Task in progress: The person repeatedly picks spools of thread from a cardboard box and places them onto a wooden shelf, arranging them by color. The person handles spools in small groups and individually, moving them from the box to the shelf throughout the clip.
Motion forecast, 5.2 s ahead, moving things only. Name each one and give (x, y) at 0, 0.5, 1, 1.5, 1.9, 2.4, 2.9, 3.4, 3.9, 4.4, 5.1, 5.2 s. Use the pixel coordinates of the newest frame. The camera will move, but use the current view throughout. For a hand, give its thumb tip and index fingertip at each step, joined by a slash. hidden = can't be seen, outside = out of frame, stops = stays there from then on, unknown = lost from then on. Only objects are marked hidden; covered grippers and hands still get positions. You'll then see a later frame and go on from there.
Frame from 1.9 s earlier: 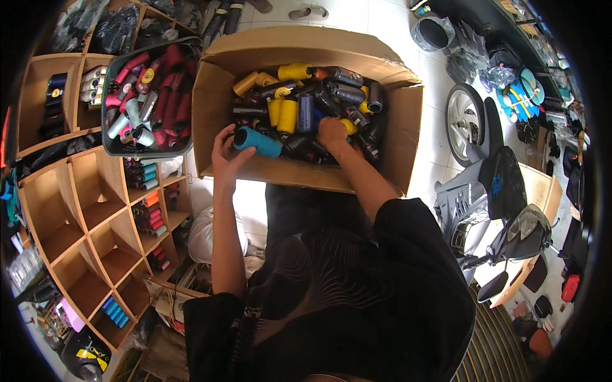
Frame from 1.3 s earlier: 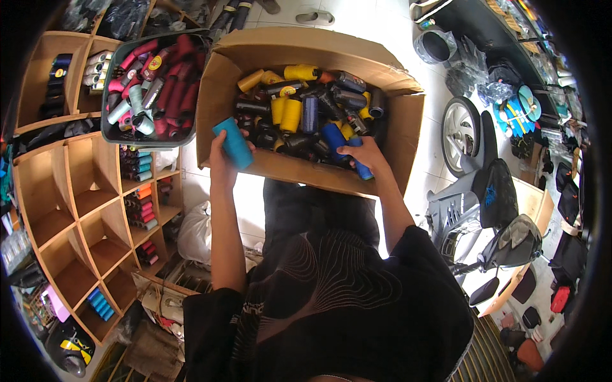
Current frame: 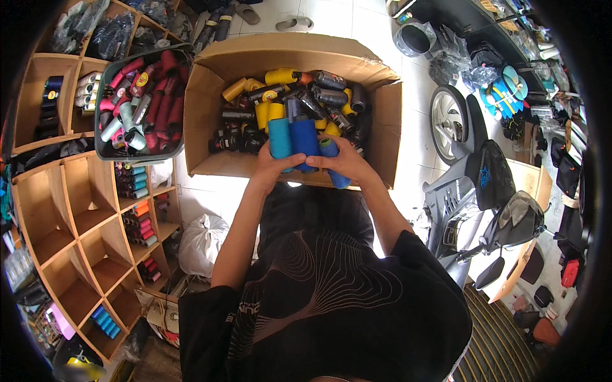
teal thread spool: (280, 141) (274, 146) (279, 137) (256, 162) (212, 256) (208, 364) (203, 314) (223, 184) (302, 154) (274, 213) hidden hidden
large royal blue thread spool: (304, 143) (297, 140) (306, 144) (285, 159) (246, 215) (220, 308) (230, 256) (284, 150) (258, 139) (185, 195) (146, 305) (141, 313)
slim blue thread spool: (334, 162) (339, 133) (325, 139) (308, 151) (264, 205) (227, 305) (241, 251) (306, 145) (272, 129) (189, 179) (141, 277) (134, 283)
left hand: (302, 155)/(291, 136) (287, 140)/(285, 140) (305, 157)/(292, 134) (285, 172)/(276, 153) (251, 229)/(239, 208) (231, 317)/(211, 297) (239, 265)/(222, 248) (252, 165)/(242, 153) (316, 153)/(303, 141) (192, 190)/(194, 172) (143, 312)/(142, 298) (141, 320)/(138, 309)
right hand: (308, 161)/(313, 142) (346, 114)/(334, 116) (319, 134)/(318, 124) (298, 158)/(299, 138) (265, 185)/(249, 181) (218, 290)/(207, 286) (240, 271)/(225, 229) (290, 161)/(292, 127) (268, 142)/(267, 107) (199, 203)/(185, 169) (143, 280)/(140, 270) (133, 284)/(135, 277)

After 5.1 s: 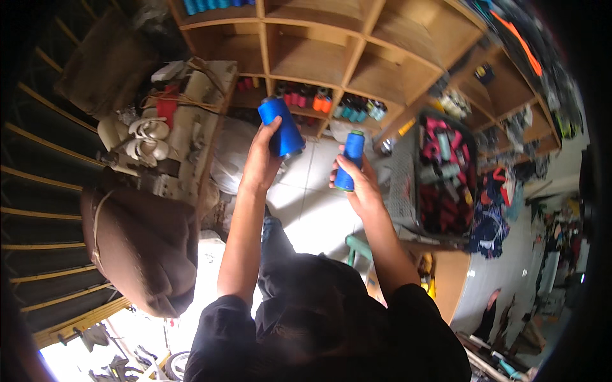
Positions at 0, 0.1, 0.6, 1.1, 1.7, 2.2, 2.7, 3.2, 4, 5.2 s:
large royal blue thread spool: (281, 126) (254, 95) (198, 35) (191, 7) (191, 10) (186, 10) hidden hidden hidden hidden
slim blue thread spool: (350, 161) (331, 131) (254, 74) (219, 1) (207, 4) (201, 4) hidden hidden hidden hidden
left hand: (278, 120)/(289, 120) (247, 92)/(258, 89) (205, 33)/(195, 34) (193, 11)/(181, 9) (194, 20)/(183, 16) (192, 23)/(178, 23) (305, 135)/(305, 131) (375, 253)/(378, 252) (382, 278)/(385, 285) (383, 306)/(393, 296)
right hand: (342, 160)/(342, 151) (328, 126)/(323, 125) (255, 78)/(261, 73) (210, 8)/outside (203, 17)/(214, 4) (232, 92)/(237, 76) (339, 260)/(344, 262) (368, 305)/(372, 304) (370, 323)/(370, 321) (383, 319)/(393, 314)

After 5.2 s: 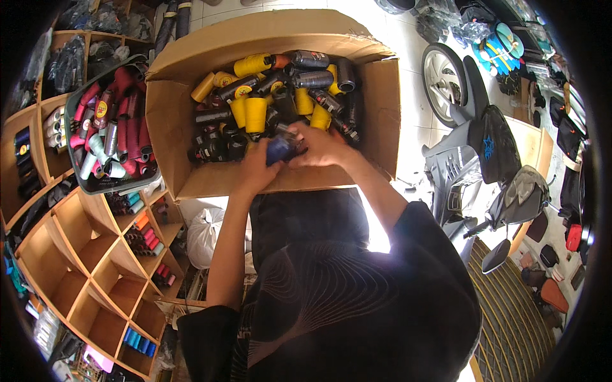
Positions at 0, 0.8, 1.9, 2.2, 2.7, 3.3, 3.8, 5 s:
plastic-wrapped dark blue thread spool: (281, 148) (244, 138) (262, 152) (289, 154) (229, 159) (270, 148) hidden (265, 146)
left hand: (279, 162)/(267, 141) (249, 150)/(238, 146) (268, 159)/(253, 147) (288, 165)/(279, 146) (237, 168)/(224, 146) (262, 144)/(265, 136) (264, 137)/(263, 126) (258, 156)/(262, 130)
right hand: (300, 155)/(297, 129) (311, 76)/(326, 64) (313, 111)/(321, 94) (305, 153)/(300, 123) (258, 100)/(259, 87) (292, 112)/(302, 97) (331, 141)/(331, 120) (296, 122)/(309, 113)

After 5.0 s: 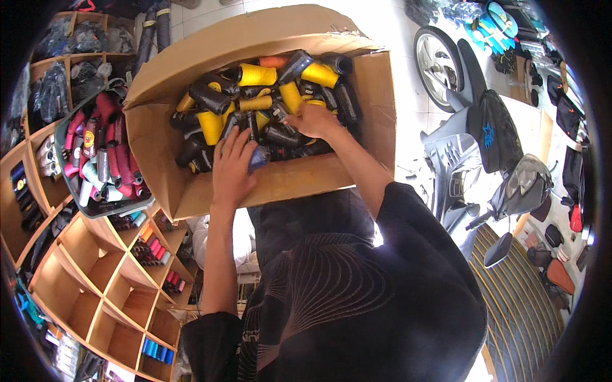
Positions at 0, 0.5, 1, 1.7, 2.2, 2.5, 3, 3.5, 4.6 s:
plastic-wrapped dark blue thread spool: (257, 158) (254, 156) (254, 155) (256, 150) (273, 162) (289, 174) (303, 185) stops
orange thread spool: hidden (330, 134) (330, 134) (330, 134) (330, 134) (330, 134) (330, 134) (329, 125) (334, 116)
left hand: (251, 167)/(252, 142) (246, 168)/(247, 146) (248, 166)/(248, 142) (249, 164)/(249, 141) (267, 178)/(271, 152) (282, 190)/(291, 164) (286, 202)/(293, 176) (286, 196)/(291, 180) (287, 197)/(289, 179)
right hand: (288, 126)/(301, 115) (293, 85)/(296, 82) (298, 149)/(310, 111) (325, 140)/(326, 134) (321, 160)/(319, 141) (314, 156)/(324, 138) (326, 82)/(334, 82) (324, 146)/(345, 120) (337, 128)/(357, 94)

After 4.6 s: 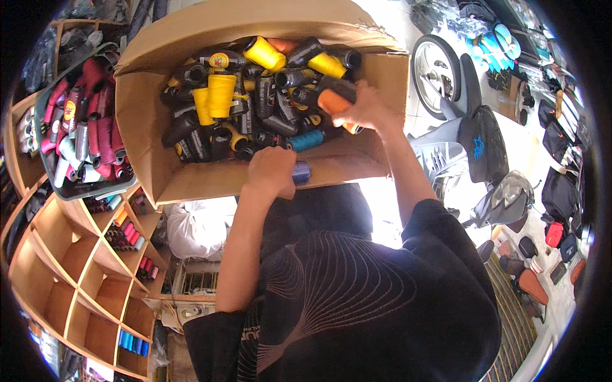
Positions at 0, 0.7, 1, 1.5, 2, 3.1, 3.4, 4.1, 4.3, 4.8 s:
plastic-wrapped dark blue thread spool: (300, 173) (298, 172) (298, 172) (296, 171) (249, 186) (234, 190) (232, 195) (226, 187) (226, 189) (228, 197)
orange thread spool: (338, 109) (337, 143) (342, 142) stops
left hand: (281, 188)/(284, 169) (280, 187)/(283, 169) (279, 185)/(281, 169) (280, 191)/(283, 165) (241, 199)/(236, 184) (253, 194)/(237, 180) (253, 195)/(245, 183) (246, 186)/(239, 174) (244, 185)/(235, 172) (247, 197)/(237, 186)
right hand: (339, 122)/(361, 90) (339, 136)/(337, 121) (330, 98)/(344, 83) (319, 132)/(315, 117) (325, 94)/(335, 87) (328, 104)/(341, 87) (329, 106)/(340, 80) (335, 103)/(346, 98) (342, 110)/(355, 107) (327, 109)/(329, 98)

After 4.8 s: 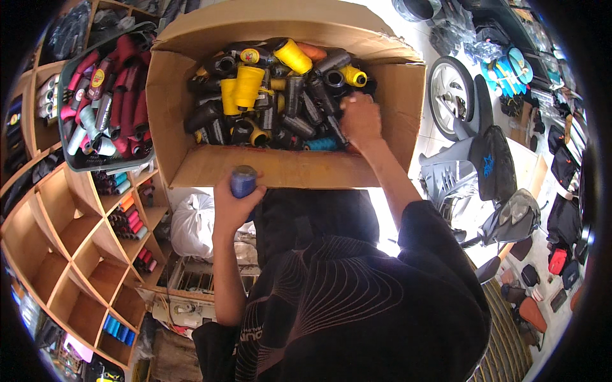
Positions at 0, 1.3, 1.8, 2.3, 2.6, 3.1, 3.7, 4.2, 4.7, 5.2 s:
plastic-wrapped dark blue thread spool: (243, 185) (246, 180) (235, 125) (227, 123) (233, 120) (220, 127) (226, 127) (202, 224) (188, 294) (138, 304)
left hand: (261, 187)/(253, 176) (265, 185)/(256, 170) (252, 113)/(239, 110) (240, 114)/(217, 114) (246, 111)/(226, 111) (223, 115)/(223, 115) (215, 122)/(212, 114) (185, 234)/(186, 213) (184, 310)/(183, 297) (165, 309)/(164, 307)
right hand: (346, 115)/(349, 105) (291, 147)/(276, 136) (318, 140)/(315, 123) (271, 132)/(265, 131) (275, 145)/(263, 139) (330, 105)/(325, 98) (300, 111)/(300, 96) (206, 231)/(197, 208) (189, 300)/(186, 287) (141, 307)/(135, 299)

